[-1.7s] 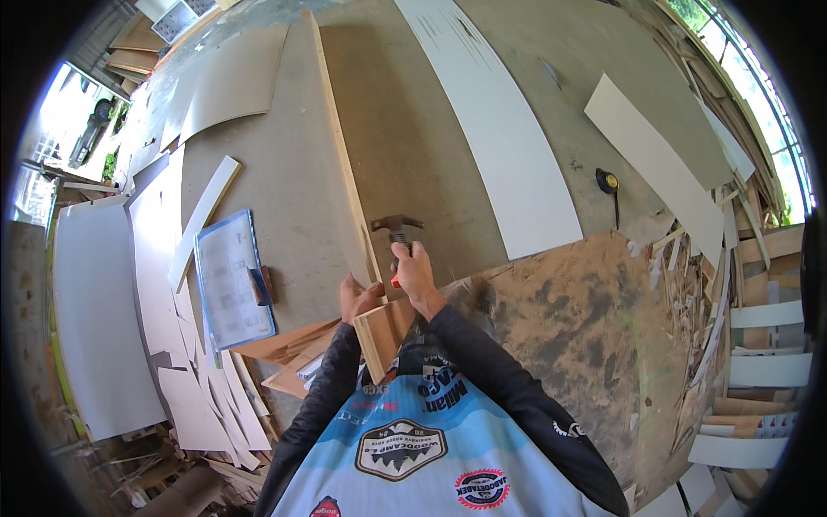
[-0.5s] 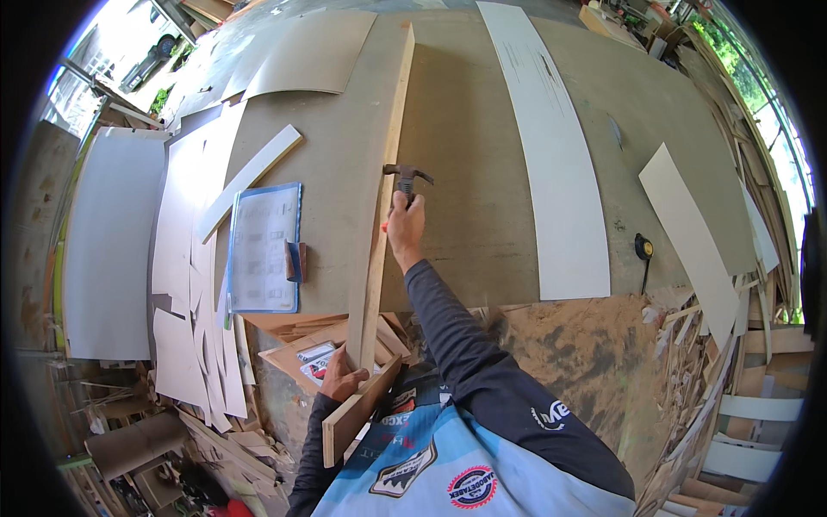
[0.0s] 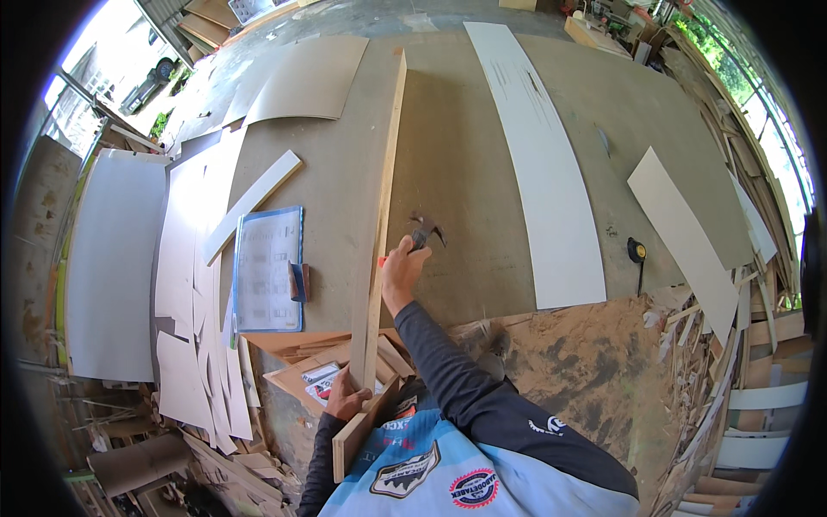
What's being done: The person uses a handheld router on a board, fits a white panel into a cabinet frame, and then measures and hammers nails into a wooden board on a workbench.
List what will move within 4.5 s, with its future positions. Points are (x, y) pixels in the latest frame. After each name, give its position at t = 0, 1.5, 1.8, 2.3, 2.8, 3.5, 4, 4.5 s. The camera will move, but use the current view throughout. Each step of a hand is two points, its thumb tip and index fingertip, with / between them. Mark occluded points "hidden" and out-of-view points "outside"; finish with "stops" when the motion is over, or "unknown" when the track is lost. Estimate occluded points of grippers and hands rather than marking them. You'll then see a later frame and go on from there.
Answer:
claw hammer with red and black handle: (416, 240) (417, 181) (436, 186) (417, 166) (420, 209) (547, 295) (502, 279) (497, 276)
long wooden guide fence with spotted white channel: (377, 226) (390, 232) (390, 226) (393, 221) (366, 222) (415, 194) (419, 183) (428, 172)
left hand: (367, 393)/(361, 365) (363, 468)/(356, 443) (365, 464)/(356, 439) (366, 463)/(354, 439) (364, 415)/(360, 393) (462, 329)/(437, 297) (462, 301)/(444, 281) (467, 290)/(450, 269)
right hand: (401, 234)/(401, 243) (413, 178)/(414, 186) (431, 182)/(432, 192) (418, 165)/(421, 173) (416, 204)/(418, 216) (542, 299)/(540, 305) (503, 283)/(499, 291) (494, 283)/(503, 290)

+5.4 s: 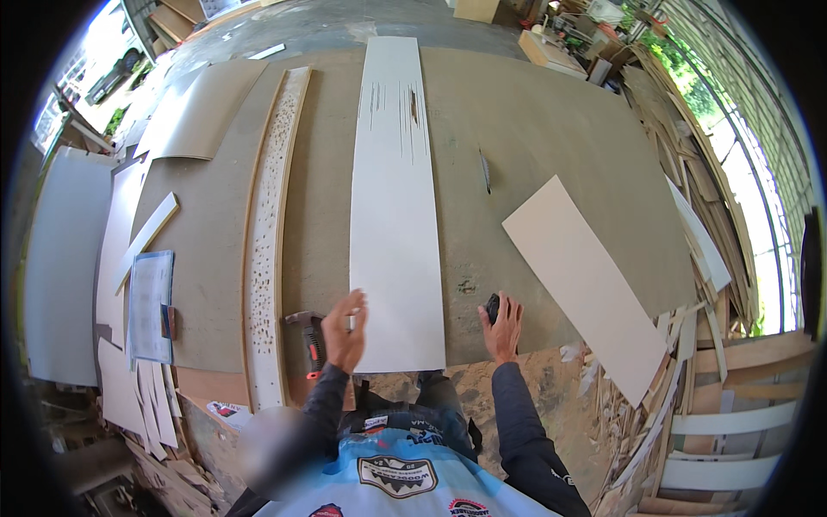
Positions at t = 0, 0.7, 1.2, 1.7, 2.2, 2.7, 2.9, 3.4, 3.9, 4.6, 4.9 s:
long wooden guide fence with spotted white channel: (267, 213) (267, 213) (267, 213) (267, 213) (267, 213) (267, 213) (256, 189) stops
black and yellow tape measure: (494, 308) (469, 231) (523, 182) stops
left hand: (363, 310)/(360, 295) (364, 241)/(367, 237) (279, 198)/(282, 193) (275, 195)/(277, 192) (270, 194)/(273, 192) (260, 270)/(222, 253) (259, 337)/(217, 324) (260, 366)/(222, 331) stops
right hand: (480, 310)/(502, 292) (459, 245)/(465, 227) (519, 195)/(520, 182) (522, 195)/(520, 189) (518, 194)/(518, 187) stops

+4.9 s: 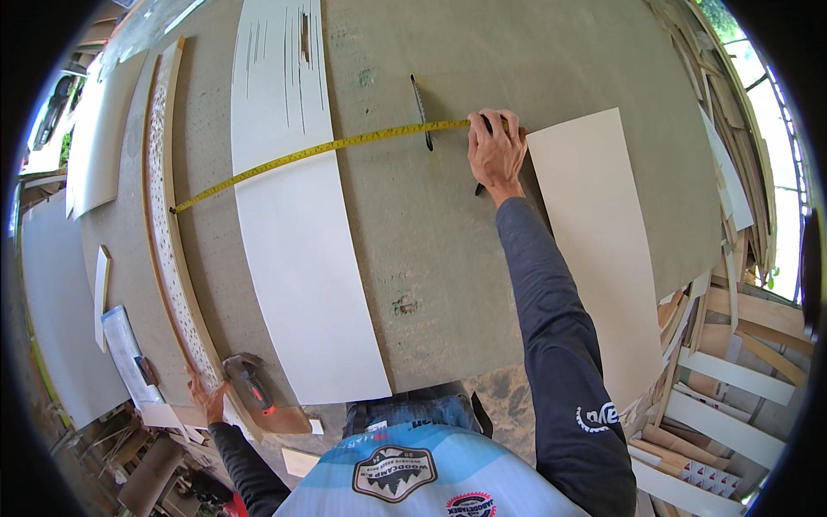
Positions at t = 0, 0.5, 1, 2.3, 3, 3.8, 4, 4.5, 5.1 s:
long wooden guide fence with spotted white channel: (160, 209) (158, 208) (156, 205) (154, 203) (155, 204) (164, 214) (168, 227) (190, 239) (190, 239)
black and yellow tape measure: (486, 125) (485, 126) (485, 126) (483, 125) (485, 126) (482, 127) (483, 124) (383, 242) (184, 379)
left hand: (225, 385)/(185, 364) (224, 385)/(184, 365) (223, 385)/(185, 365) (219, 387)/(182, 367) (219, 386)/(183, 367) (231, 380)/(195, 364) (234, 369)/(191, 356) (243, 361)/(196, 353) (250, 349)/(204, 341)
right hand: (474, 130)/(473, 120) (471, 131)/(471, 120) (469, 132)/(469, 120) (466, 132)/(468, 119) (467, 133)/(469, 120) (473, 131)/(470, 117) (479, 130)/(476, 114) (384, 231)/(388, 217) (198, 382)/(182, 374)

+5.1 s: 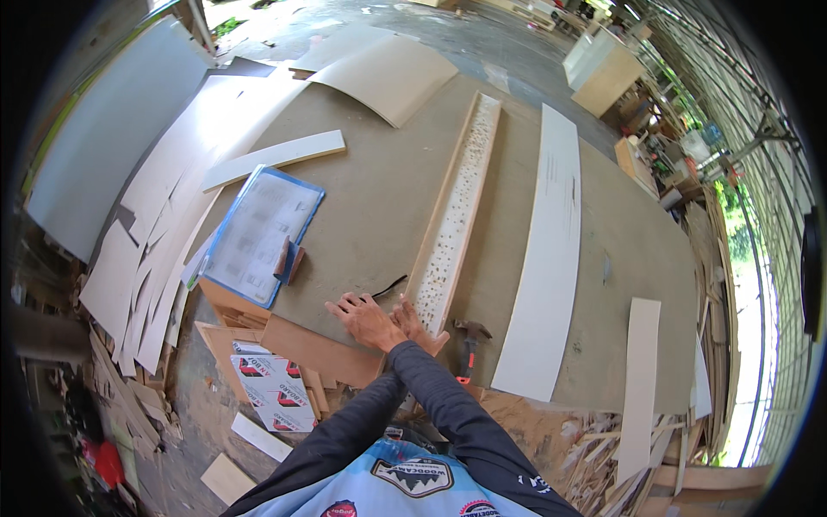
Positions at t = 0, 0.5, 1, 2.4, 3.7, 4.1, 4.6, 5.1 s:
claw hammer with red and black handle: (469, 349) (469, 349) (475, 346) (442, 341) (494, 145) (495, 144) (393, 201) (387, 220)
left hand: (444, 332)/(400, 296) (436, 286)/(411, 272) (450, 259)/(422, 225) (459, 264)/(428, 223) (459, 271)/(424, 233) (459, 273)/(422, 234) (433, 271)/(414, 234) (444, 255)/(439, 234)
right hand: (346, 323)/(332, 302) (471, 373)/(487, 366) (464, 371)/(467, 365) (427, 361)/(440, 357) (491, 149)/(500, 161) (491, 149)/(497, 163) (387, 223)/(399, 211) (537, 355)/(557, 356)

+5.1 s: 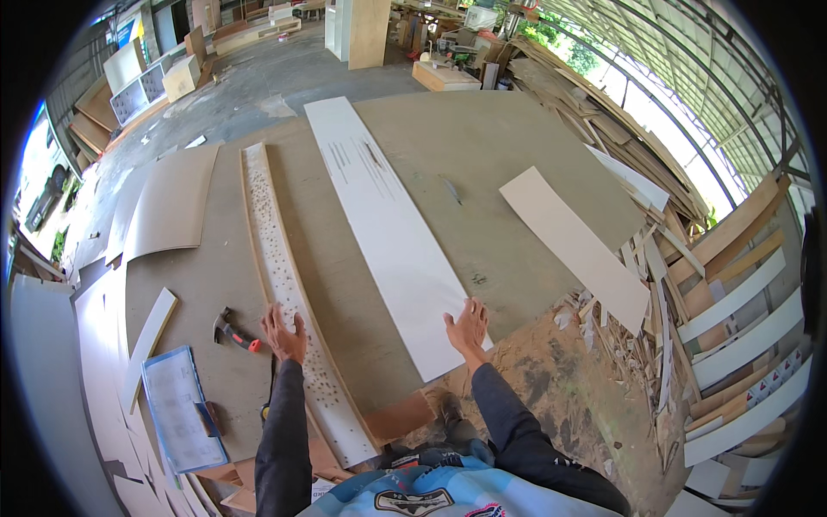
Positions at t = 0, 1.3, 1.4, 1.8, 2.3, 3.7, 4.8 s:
long white panel with saw cuts: (388, 233) (347, 289) (345, 292) (343, 285) (335, 250) stops
beige rectangular laminate sheet: (576, 246) (576, 246) (576, 246) (576, 246) (576, 246) (574, 216) (572, 232)
left hand: (296, 316)/(279, 304) (405, 435)/(378, 434) (412, 440)/(386, 433) (412, 439)/(384, 424) (433, 397)/(415, 386) (566, 274)/(563, 274) (589, 317)/(577, 313)
right hand: (448, 317)/(467, 301) (427, 397)/(424, 375) (422, 394)/(421, 373) (414, 376)/(418, 366) (612, 294)/(616, 286) (597, 286)/(590, 284) (618, 239)/(611, 241)

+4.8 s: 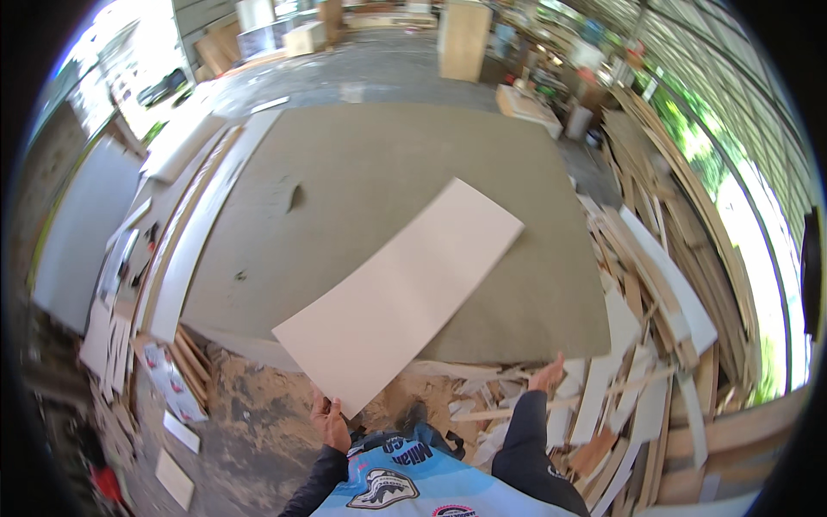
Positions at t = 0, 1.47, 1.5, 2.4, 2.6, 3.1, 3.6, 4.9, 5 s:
beige rectangular laminate sheet: (401, 295) (250, 306) (252, 304) (257, 282) (255, 273) (260, 263) (262, 255) (286, 236) (287, 235)
left hand: (337, 402)/(324, 383) (174, 314)/(163, 303) (177, 313)/(165, 300) (198, 297)/(200, 252) (198, 292)/(200, 248) (204, 279)/(206, 236) (206, 270)/(209, 229) unknown
right hand: (560, 356)/(555, 353) (355, 358)/(379, 363) (353, 358)/(376, 364) (326, 333)/(349, 330) (320, 319)/(344, 312) (323, 302)/(347, 297) (329, 293)/(353, 289) (322, 257)/(353, 253) (323, 254)/(354, 251)

